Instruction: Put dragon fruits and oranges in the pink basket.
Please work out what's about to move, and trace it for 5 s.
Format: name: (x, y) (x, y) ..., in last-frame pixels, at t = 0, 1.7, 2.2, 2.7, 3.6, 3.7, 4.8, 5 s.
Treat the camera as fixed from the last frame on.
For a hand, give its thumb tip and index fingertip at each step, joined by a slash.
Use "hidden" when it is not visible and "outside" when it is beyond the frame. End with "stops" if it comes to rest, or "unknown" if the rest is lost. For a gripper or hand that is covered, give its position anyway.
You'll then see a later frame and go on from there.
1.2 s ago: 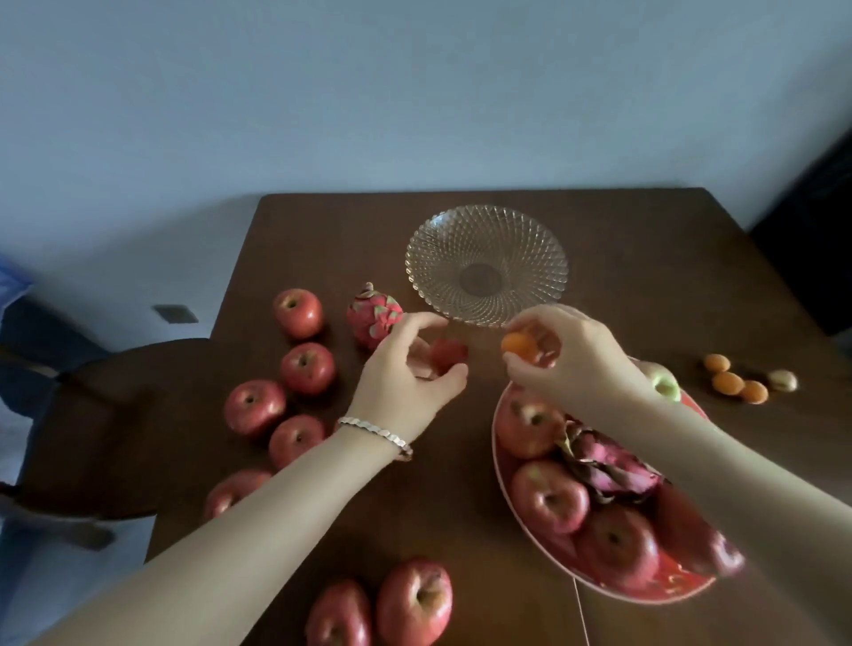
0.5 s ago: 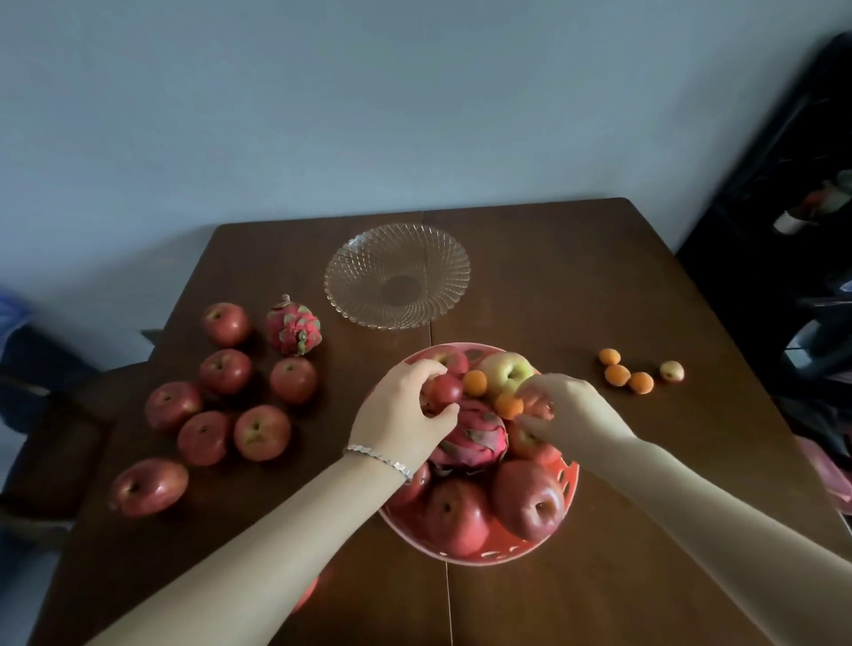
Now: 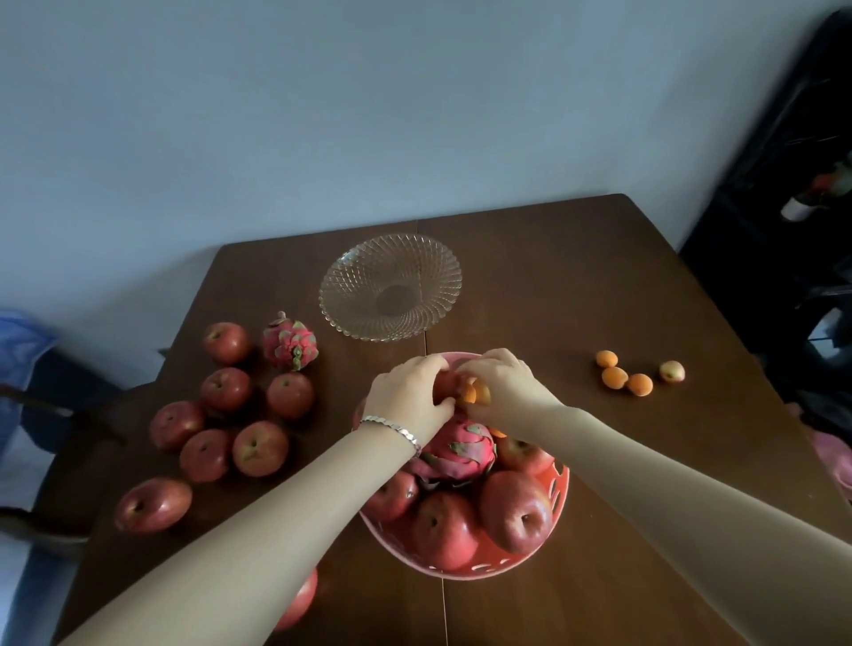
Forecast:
small orange: (606, 358) (610, 358) (595, 344) (490, 456) (480, 474) (480, 474) hidden hidden
small orange: (614, 377) (617, 383) hidden hidden hidden (451, 497) stops
small orange: (639, 385) (650, 386) (637, 359) (524, 449) (513, 460) (512, 456) (502, 459) (502, 459)
small yellow-red nectarine: (671, 372) hidden (649, 380) hidden hidden hidden (426, 499) (423, 493)
left hand: (451, 394)/(449, 364) (612, 386)/(620, 366) (620, 337)/(597, 357) (517, 469)/(492, 444) (447, 494)/(458, 464) (453, 513)/(465, 467) (408, 506)/(407, 492) (433, 506)/(416, 491)
right hand: (465, 405)/(453, 379) (636, 383)/(642, 377) (630, 337)/(626, 362) (517, 460)/(513, 442) (480, 475)/(490, 456) (482, 463)/(494, 449) (417, 512)/(421, 498) (430, 514)/(417, 486)

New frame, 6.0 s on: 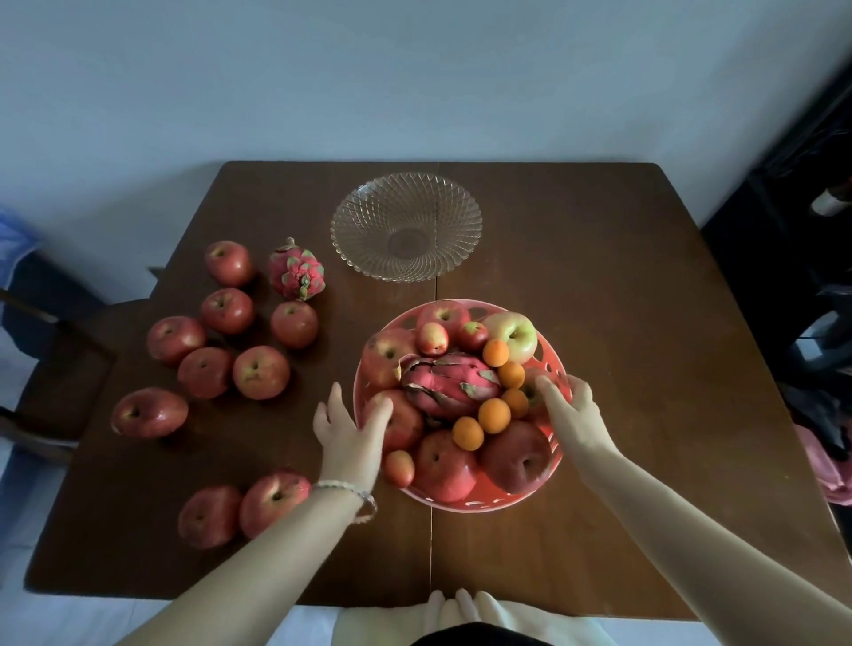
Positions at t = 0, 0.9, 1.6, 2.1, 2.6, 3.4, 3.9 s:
pink plastic basket: (462, 405) (463, 404) (464, 403) (464, 404) (465, 406) (568, 243) (559, 224)
small yellow-red nectarine: (398, 468) (427, 426) (444, 423) (446, 423) (566, 191) stops
left hand: (389, 399)/(342, 380) (427, 450)/(428, 413) (448, 420)/(395, 360) (449, 423)/(364, 363) (461, 408)/(358, 370) (566, 223)/(489, 210) (547, 203)/(506, 195)
right hand: (536, 375)/(554, 376) (535, 380)/(556, 374) (537, 377)/(555, 375) (534, 370)/(547, 372) (538, 357)/(541, 353) (631, 194)/(632, 206) (623, 197)/(627, 206)

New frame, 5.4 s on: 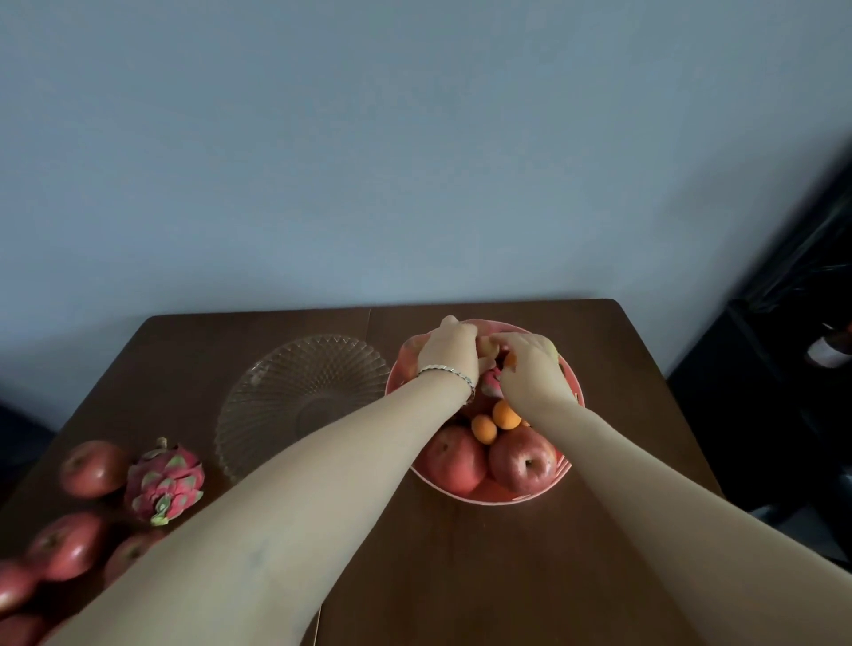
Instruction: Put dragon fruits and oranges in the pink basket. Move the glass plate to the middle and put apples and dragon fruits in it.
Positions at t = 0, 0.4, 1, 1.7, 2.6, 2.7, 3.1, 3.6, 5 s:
clear glass plate: (306, 404) (306, 404) (306, 404) (280, 509) (271, 632) stops
red apple: (133, 555) (133, 555) (133, 555) (133, 555) (134, 571) (153, 562) (154, 573) (364, 595) (312, 514)
red-yellow apple: hidden hidden hidden outside outside outside (88, 642) (288, 604) (270, 605)
left hand: (490, 356)/(476, 338) (404, 418)/(407, 413) (84, 643)/outside (68, 635)/(84, 587) outside/(106, 588) outside/(107, 587) outside/(88, 597) outside/(298, 545) (267, 593)/(268, 570)
right hand: (508, 370)/(488, 333) (485, 390)/(458, 371) (272, 509)/(291, 528) (299, 612)/(291, 612) (107, 603)/(92, 554) (118, 594)/(98, 552) (84, 636)/(125, 531) outside/(346, 554) (297, 523)/(326, 499)

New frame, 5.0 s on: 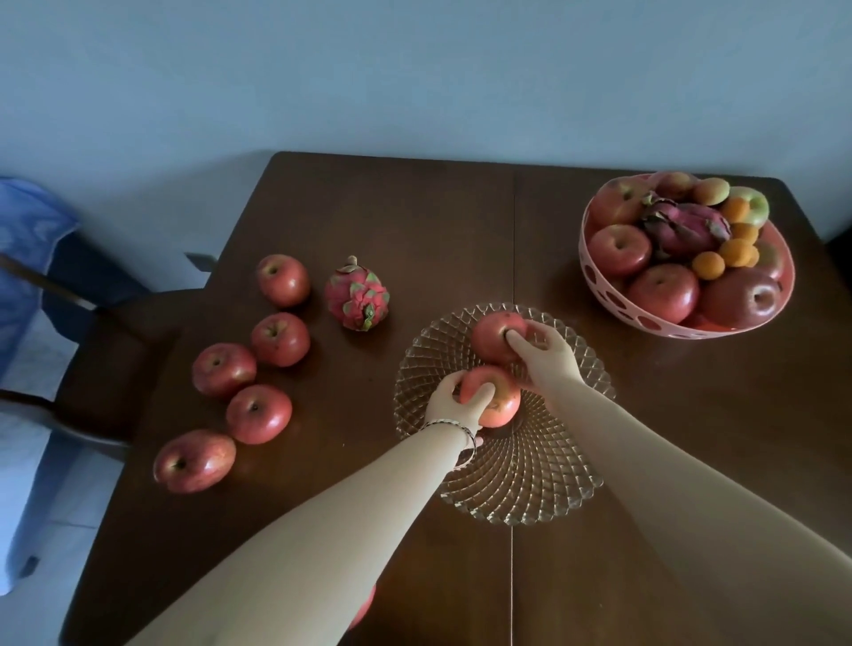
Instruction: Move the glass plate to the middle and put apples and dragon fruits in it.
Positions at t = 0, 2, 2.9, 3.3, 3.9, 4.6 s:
red apple: (499, 337) (484, 401) stops
red-yellow apple: (489, 396) (465, 457) (476, 465) (477, 469) (476, 469) (485, 474)
red apple: (253, 589) (253, 589) (253, 589) (253, 589) (315, 511) (543, 527)
large red apple: (362, 605) (545, 448) (542, 444) (544, 434) stops
left hand: (491, 385)/(471, 374) (384, 493)/(355, 431) (494, 516)/(462, 442) (444, 487)/(422, 408) (360, 527)/(317, 478) (522, 527)/(481, 461)
right hand: (508, 335)/(521, 323) (543, 493)/(526, 414) (547, 489)/(523, 407) (465, 501)/(446, 466) (468, 492)/(449, 449) (527, 571)/(528, 479)

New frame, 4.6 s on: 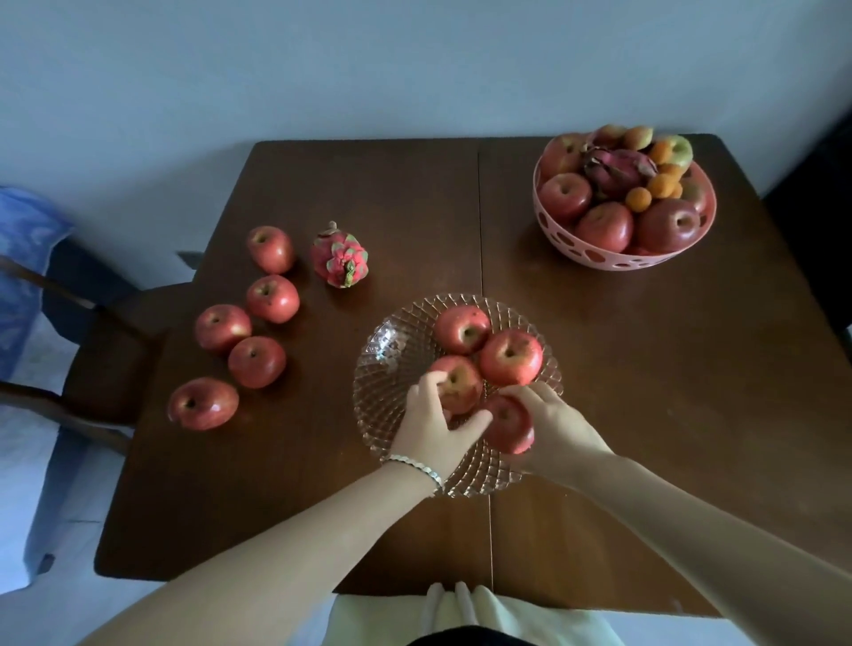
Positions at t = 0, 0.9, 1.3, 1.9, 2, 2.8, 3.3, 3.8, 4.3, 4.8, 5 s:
red apple: (222, 328) (222, 328) (222, 328) (222, 328) (222, 328) (222, 328) (222, 328) (232, 327) (387, 354) (401, 380) (399, 381)
red apple: (257, 361) (257, 361) (251, 361) (410, 417) (441, 436) (469, 445) (483, 455) stops
red apple: (202, 404) (202, 404) (203, 399) (318, 382) (358, 392) (412, 425) (411, 426) (413, 427) (412, 433) (422, 441) (422, 441)
red apple: (462, 329) (462, 329) (462, 329) (462, 329) (462, 329) (462, 329) (462, 329) (462, 329) (462, 329) (462, 329) (433, 342)
red apple: (507, 424) (512, 407) stops
left hand: (487, 418)/(451, 374) (317, 379)/(327, 362) (224, 419)/(202, 373) (335, 408)/(323, 344) (369, 421)/(365, 352) (431, 429)/(401, 393) (340, 382)/(348, 365) (253, 345)/(227, 311) (400, 376)/(386, 323) (417, 390)/(397, 340) (417, 382)/(395, 342)
right hand: (495, 459)/(494, 388) (399, 384)/(399, 369) (247, 392)/(248, 332) (372, 457)/(395, 387) (417, 487)/(428, 415) (444, 474)/(453, 397) (383, 435)/(385, 391) (384, 434)/(381, 389) (385, 449)/(388, 422) (435, 353)/(432, 334) (424, 354)/(418, 311)

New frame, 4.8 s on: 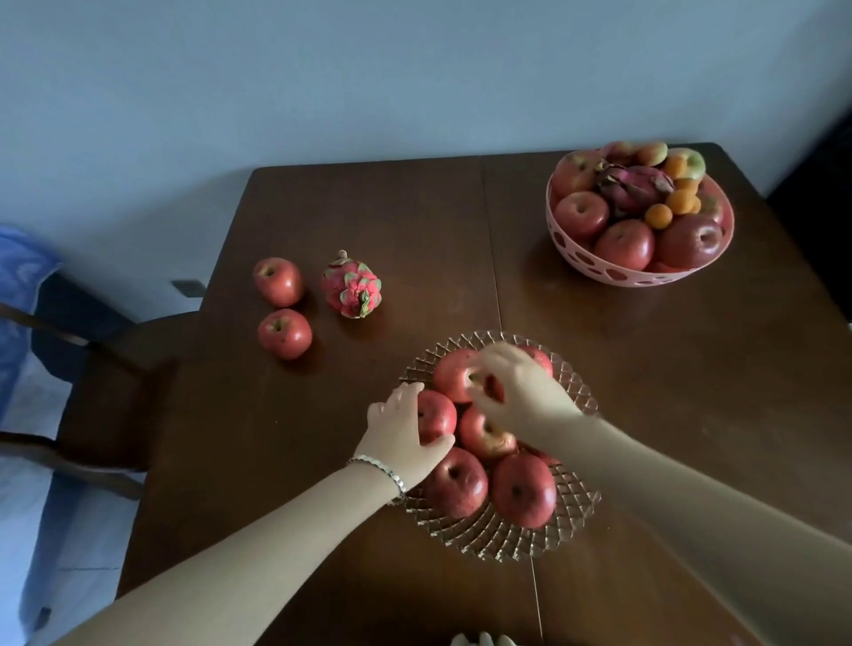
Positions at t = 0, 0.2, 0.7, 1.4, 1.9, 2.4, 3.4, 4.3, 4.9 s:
red apple: (278, 281) (278, 281) (278, 281) (278, 281) (273, 276) (358, 266) (485, 393) stops
red apple: (285, 333) (285, 333) (285, 333) (285, 333) (291, 330) (299, 337) (487, 464) (492, 470) (492, 470)
dragon fruit with green scales: (351, 288) (351, 288) (351, 288) (351, 288) (351, 288) (351, 288) (351, 288) (351, 288) (388, 288)
left hand: (449, 428)/(422, 374) (448, 419)/(420, 376) (444, 414)/(432, 380) (274, 331)/(264, 307) (301, 333)/(275, 310) (316, 340)/(292, 314) (509, 492)/(488, 414) (426, 343)/(407, 323) (414, 285)/(372, 260)
right hand: (467, 389)/(461, 368) (452, 388)/(441, 341) (456, 390)/(438, 349) (319, 306)/(321, 295) (255, 296)/(268, 257) (325, 302)/(346, 237) (477, 357)/(474, 358) (481, 320)/(482, 318) (496, 287)/(490, 279)

